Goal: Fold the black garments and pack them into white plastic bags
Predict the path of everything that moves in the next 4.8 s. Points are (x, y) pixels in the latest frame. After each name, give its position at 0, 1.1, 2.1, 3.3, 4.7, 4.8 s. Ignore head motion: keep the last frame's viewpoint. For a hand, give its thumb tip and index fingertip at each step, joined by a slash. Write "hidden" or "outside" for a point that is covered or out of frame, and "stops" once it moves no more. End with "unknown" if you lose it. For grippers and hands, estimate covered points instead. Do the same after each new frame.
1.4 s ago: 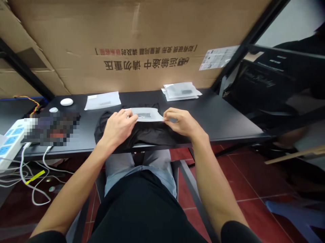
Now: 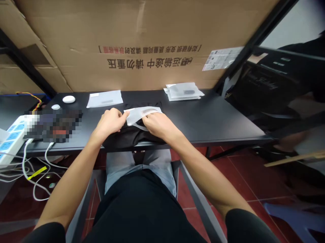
white plastic bag: (143, 115) hidden (106, 99) stops
black garment: (143, 122) (150, 115) (161, 115) (137, 118) (137, 135) (137, 135)
right hand: (149, 121)/(144, 121) (166, 113)/(157, 109) (167, 117)/(167, 116) (166, 119)/(166, 120) (177, 131)/(178, 134) (174, 124)/(173, 124)

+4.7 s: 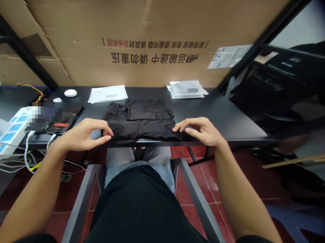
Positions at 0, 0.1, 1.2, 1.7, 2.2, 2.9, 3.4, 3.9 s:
white plastic bag: (187, 88) (187, 88) (187, 88) (187, 88) (183, 87) (145, 111) stops
black garment: (142, 129) (143, 129) (140, 119) (143, 128) stops
left hand: (111, 135)/(112, 137) (117, 126)/(117, 127) (136, 115)/(132, 106) (134, 130)/(129, 113) (134, 130)/(129, 113) (140, 119)/(147, 113) (156, 120)/(156, 112) (162, 114)/(163, 116)
right hand: (180, 129)/(180, 131) (177, 122)/(175, 122) (155, 118)/(154, 105) (174, 110)/(172, 98) (195, 88)/(193, 91) (161, 119)/(156, 117) (168, 117)/(168, 119) (169, 116)/(168, 118)

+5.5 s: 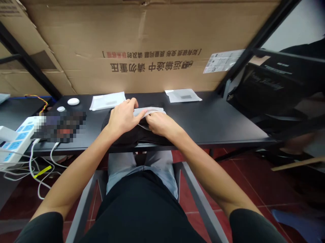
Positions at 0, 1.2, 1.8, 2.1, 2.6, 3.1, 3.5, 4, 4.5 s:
white plastic bag: (147, 113) (108, 99) stops
black garment: (145, 120) (156, 116) (159, 121) (162, 122) (150, 121) (142, 119) (133, 120) (135, 119) (138, 136)
left hand: (142, 109)/(135, 109) (99, 92)/(91, 92) (160, 124)/(158, 117) (161, 120)/(165, 114) (131, 122)/(134, 114) (130, 113)/(130, 107) (109, 121)/(110, 112) (110, 115)/(111, 113) (112, 130)/(112, 130)
right hand: (150, 122)/(144, 121) (167, 111)/(162, 109) (173, 117)/(167, 114) (167, 123)/(168, 120) (167, 123)/(168, 122) (167, 123)/(168, 123) (164, 118)/(166, 117) (168, 112)/(169, 110) (175, 134)/(173, 134)

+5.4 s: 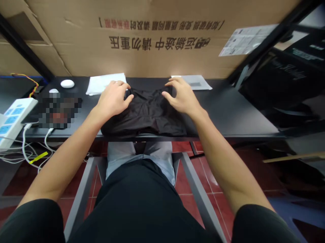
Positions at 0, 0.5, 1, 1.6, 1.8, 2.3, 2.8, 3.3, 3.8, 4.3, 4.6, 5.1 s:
white plastic bag: (192, 82) (192, 82) (190, 82) (179, 65) (156, 82) (146, 99) (145, 100) (151, 101) (152, 104) (153, 103) (150, 106) (135, 84)
black garment: (145, 113) (142, 116) (144, 121) stops
black garment: hidden hidden hidden hidden hidden hidden hidden hidden (153, 108) (150, 113) (148, 113) (156, 114)
left hand: (133, 96)/(131, 88) (131, 118)/(124, 101) (131, 118)/(125, 101) (138, 100)/(136, 71) (152, 97)/(159, 73) (162, 109)/(164, 109) (161, 106)/(160, 111) (129, 102)/(126, 108) (139, 106)/(139, 106) (146, 100)/(136, 101) (143, 104)/(136, 114) (122, 81)/(116, 84)
right hand: (160, 94)/(161, 84) (162, 117)/(161, 100) (196, 90)/(198, 84) (196, 70)/(194, 69) (171, 86)/(168, 83) (166, 110)/(168, 113) (168, 111)/(174, 115) (177, 108)/(181, 112) (175, 107)/(179, 108) (157, 114)/(149, 107) (157, 108)/(153, 110) (165, 112)/(150, 113)

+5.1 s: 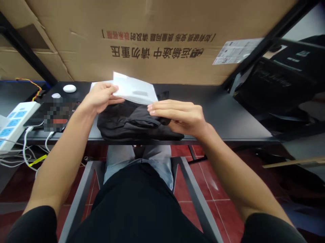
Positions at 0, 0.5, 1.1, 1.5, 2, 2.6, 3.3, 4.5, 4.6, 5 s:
white plastic bag: (135, 89) (107, 87) stops
black garment: (154, 117) (163, 111) (162, 111) (168, 113) (145, 112) (147, 113) (135, 109) (140, 126) (140, 125) (141, 107)
left hand: (122, 86)/(117, 90) (100, 83)/(88, 86) (151, 98)/(146, 91) (163, 111)/(166, 110) (126, 115)/(127, 105) (140, 116)/(142, 109) (108, 104)/(106, 100) (125, 114)/(127, 110) (127, 112)/(129, 110) (133, 80)/(127, 86)
right hand: (162, 115)/(148, 117) (172, 113)/(165, 110) (177, 117)/(168, 110) (172, 115)/(169, 110) (168, 117)/(166, 118) (168, 117)/(165, 118) (165, 107)/(163, 102) (168, 118)/(166, 116) (167, 114)/(166, 114) (169, 79)/(170, 82)

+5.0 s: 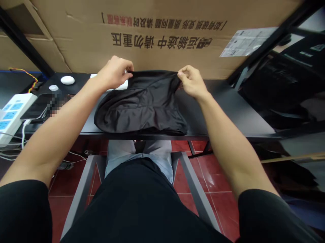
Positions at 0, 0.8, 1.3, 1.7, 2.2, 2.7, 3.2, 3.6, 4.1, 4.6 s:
black garment: (144, 102) (143, 112) stops
left hand: (136, 72)/(129, 79) (123, 113)/(124, 102) stops
right hand: (174, 71)/(175, 75) (163, 113)/(163, 102) stops

